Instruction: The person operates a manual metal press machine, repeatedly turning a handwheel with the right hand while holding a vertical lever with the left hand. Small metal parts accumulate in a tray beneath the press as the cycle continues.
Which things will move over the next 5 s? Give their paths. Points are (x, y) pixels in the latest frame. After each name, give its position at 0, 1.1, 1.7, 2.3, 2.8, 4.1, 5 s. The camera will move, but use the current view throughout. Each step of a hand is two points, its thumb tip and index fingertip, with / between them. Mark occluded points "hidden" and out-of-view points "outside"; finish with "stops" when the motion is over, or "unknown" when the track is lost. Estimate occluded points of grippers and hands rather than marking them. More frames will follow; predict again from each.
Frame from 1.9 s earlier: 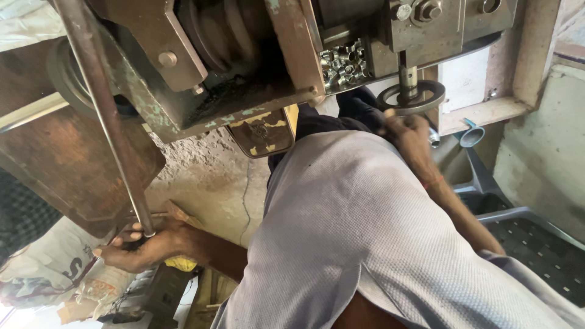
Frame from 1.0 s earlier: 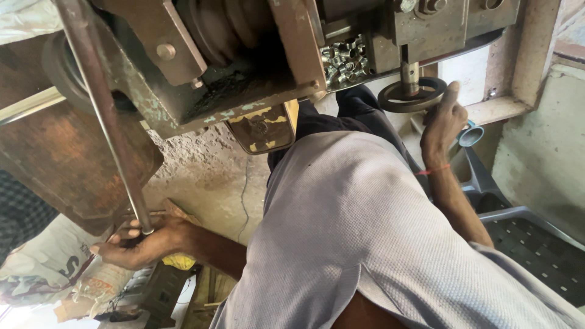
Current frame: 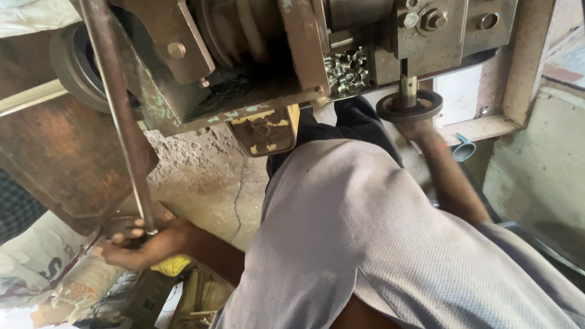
long steel lever: (122, 116) (110, 115) (115, 118) stops
left hand: (100, 256)/(121, 241) (91, 252)/(118, 242) (93, 246)/(111, 235) (92, 254)/(114, 241) (90, 250)/(112, 240) (91, 257)/(109, 243) (87, 250)/(116, 241)
right hand: (388, 113)/(390, 114) (461, 99)/(423, 111) (409, 108)/(408, 105) (393, 117)/(392, 114) (380, 120)/(380, 124) (380, 127)/(387, 132) (403, 117)/(396, 121)

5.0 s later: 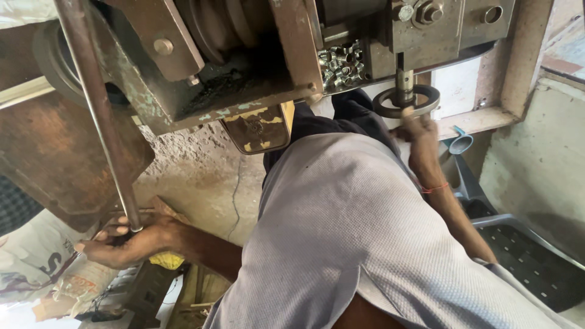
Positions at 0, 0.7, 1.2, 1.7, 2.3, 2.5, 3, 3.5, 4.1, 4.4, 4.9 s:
right hand: (401, 110)/(394, 114) (464, 95)/(430, 116) (421, 111)/(413, 113) (391, 109)/(389, 101) (402, 105)/(394, 118) (457, 97)/(423, 101) (455, 99)/(422, 117) (412, 112)/(403, 116) (391, 117)/(390, 113) (383, 112)/(384, 112) (454, 93)/(417, 99)

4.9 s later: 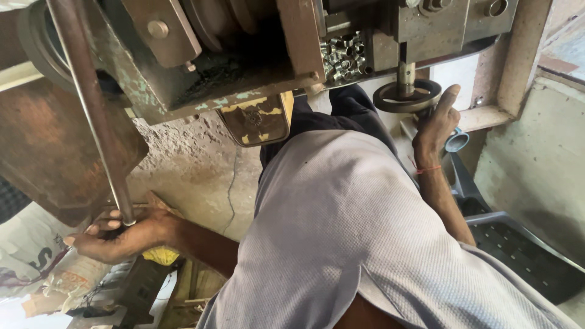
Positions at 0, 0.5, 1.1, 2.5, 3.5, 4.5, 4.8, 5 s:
left hand: (74, 240)/(93, 227) (78, 238)/(94, 228) (116, 224)/(87, 235) (76, 240)/(93, 227) stops
right hand: (454, 89)/(417, 95) (375, 104)/(376, 98) (399, 94)/(395, 92) (464, 88)/(429, 106) (392, 105)/(391, 100) (458, 84)/(422, 102) (421, 98)/(404, 109) (376, 105)/(378, 104)

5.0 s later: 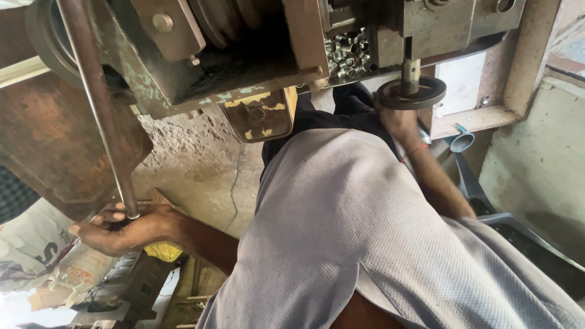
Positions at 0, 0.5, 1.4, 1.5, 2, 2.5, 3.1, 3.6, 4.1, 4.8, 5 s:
left hand: (76, 236)/(102, 223) (93, 237)/(109, 222) (84, 235)/(102, 218) (84, 232)/(101, 221) (87, 228)/(106, 220) (79, 230)/(95, 222) (78, 232)/(100, 220) (74, 233)/(98, 223) (77, 233)/(99, 222) (87, 234)/(104, 221) (80, 234)/(101, 223)
right hand: (379, 103)/(381, 102) (401, 98)/(401, 96) (455, 92)/(423, 99) (467, 87)/(428, 98) (421, 98)/(409, 109) (397, 112)/(386, 124) (412, 103)/(402, 101) (458, 89)/(425, 93) (440, 93)/(415, 106) (399, 99)/(398, 100) (394, 102)/(393, 95)

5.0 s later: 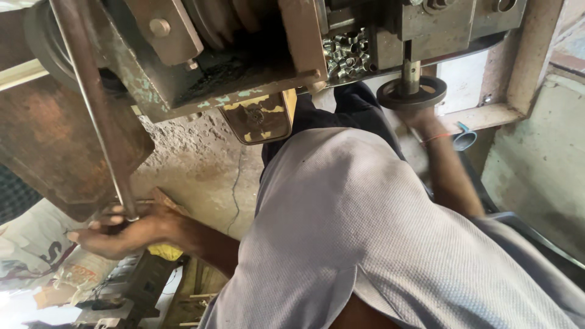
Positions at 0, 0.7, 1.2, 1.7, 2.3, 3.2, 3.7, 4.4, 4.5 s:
right hand: (392, 105)/(391, 98) (449, 95)/(423, 91) (457, 95)/(422, 107) (417, 107)/(406, 116) (386, 114)/(383, 119) (464, 86)/(426, 94) (389, 101)/(388, 98) (390, 111)/(389, 109) (390, 117)/(386, 126)

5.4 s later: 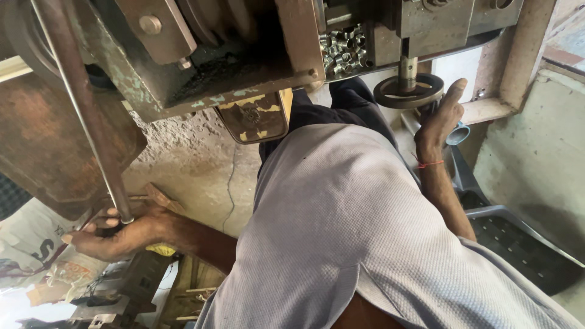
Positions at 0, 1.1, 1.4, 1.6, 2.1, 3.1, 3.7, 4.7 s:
long steel lever: (86, 110) (99, 112) (94, 105) (89, 105) (85, 105) (85, 110) (84, 104) (85, 102)
left hand: (74, 243)/(97, 227) (93, 237)/(113, 227) (79, 238)/(99, 221) (77, 244)/(96, 224) (75, 243)/(99, 224) (76, 241)/(92, 229) (73, 240)/(97, 225) (81, 237)/(99, 223)
right hand: (463, 84)/(425, 88) (398, 93)/(391, 89) (403, 107)/(398, 101) (401, 94)/(403, 86) (461, 83)/(426, 86) (380, 116)/(378, 111) (411, 94)/(407, 90) (448, 85)/(423, 103)

